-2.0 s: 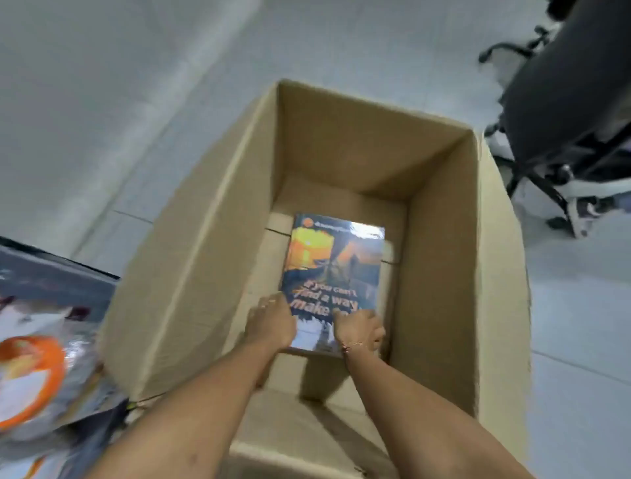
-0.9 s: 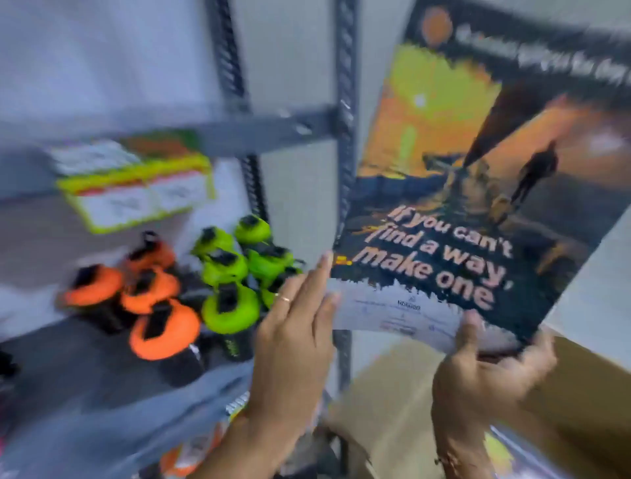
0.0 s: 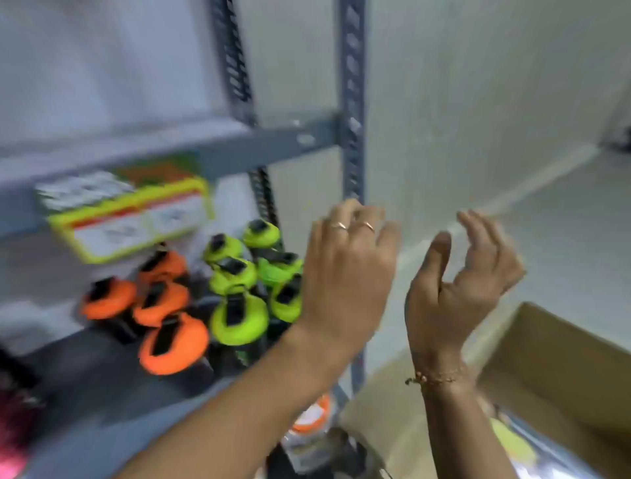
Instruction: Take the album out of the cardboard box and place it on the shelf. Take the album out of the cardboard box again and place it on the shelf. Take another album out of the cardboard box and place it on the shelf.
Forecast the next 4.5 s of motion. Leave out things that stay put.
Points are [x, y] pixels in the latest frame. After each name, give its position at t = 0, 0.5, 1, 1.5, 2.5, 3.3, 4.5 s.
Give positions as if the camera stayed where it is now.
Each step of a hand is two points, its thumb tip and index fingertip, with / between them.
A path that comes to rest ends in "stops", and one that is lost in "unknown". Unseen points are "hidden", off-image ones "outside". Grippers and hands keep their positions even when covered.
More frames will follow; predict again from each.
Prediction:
dark sunset album, "If you can't find a way, make one": [532, 454] outside outside [533, 306] [8, 125] hidden hidden
left hand: [372, 247]/[379, 241] outside outside [401, 360]/[397, 326] [188, 130]/[202, 117] outside outside
right hand: [446, 230]/[454, 211] outside outside [545, 394]/[599, 394] [333, 101]/[331, 95] outside [201, 59]/[219, 32]

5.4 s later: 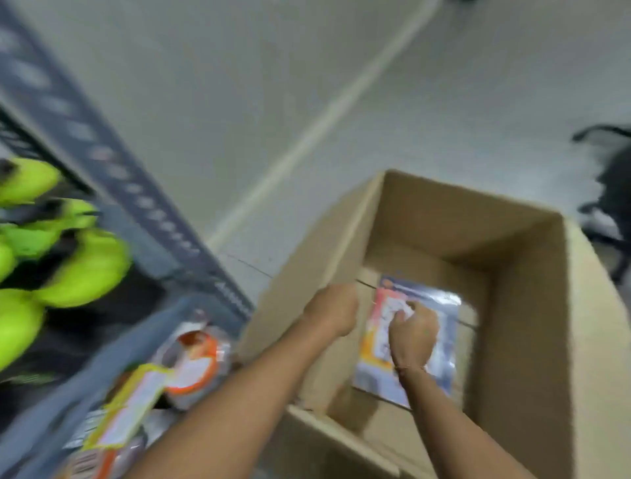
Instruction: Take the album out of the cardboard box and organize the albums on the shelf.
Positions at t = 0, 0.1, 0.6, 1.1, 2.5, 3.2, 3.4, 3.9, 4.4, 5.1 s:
colorful album, "Present is a gift, open it": [396, 334] [396, 334] [402, 334] [406, 266] hidden hidden hidden hidden hidden hidden
left hand: [342, 307]/[345, 306] [354, 339]/[356, 338] [359, 371]/[351, 361] [339, 311]/[339, 296] unknown
right hand: [401, 308]/[400, 308] [410, 355]/[421, 356] [415, 382]/[445, 384] [430, 314]/[455, 313] unknown

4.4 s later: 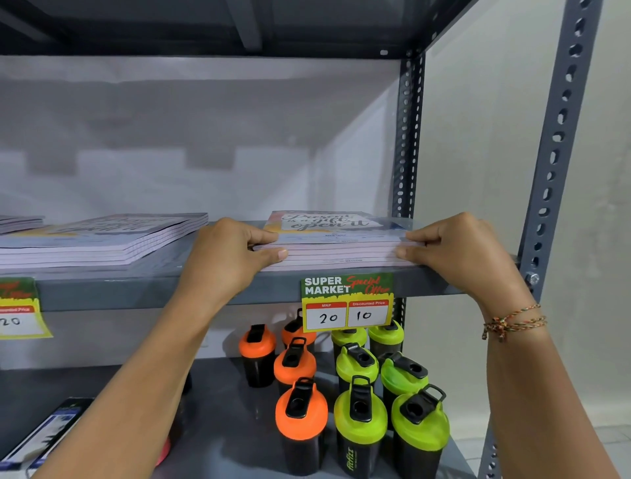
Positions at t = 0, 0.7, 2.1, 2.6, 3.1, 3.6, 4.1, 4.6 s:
left hand: [284, 243]/[272, 224] [279, 249]/[270, 229] [295, 253]/[289, 217] [289, 249]/[289, 226] [288, 246]/[284, 228] stops
right hand: [398, 242]/[407, 228] [407, 248]/[416, 233] [368, 256]/[377, 233] [371, 250]/[378, 232] stops

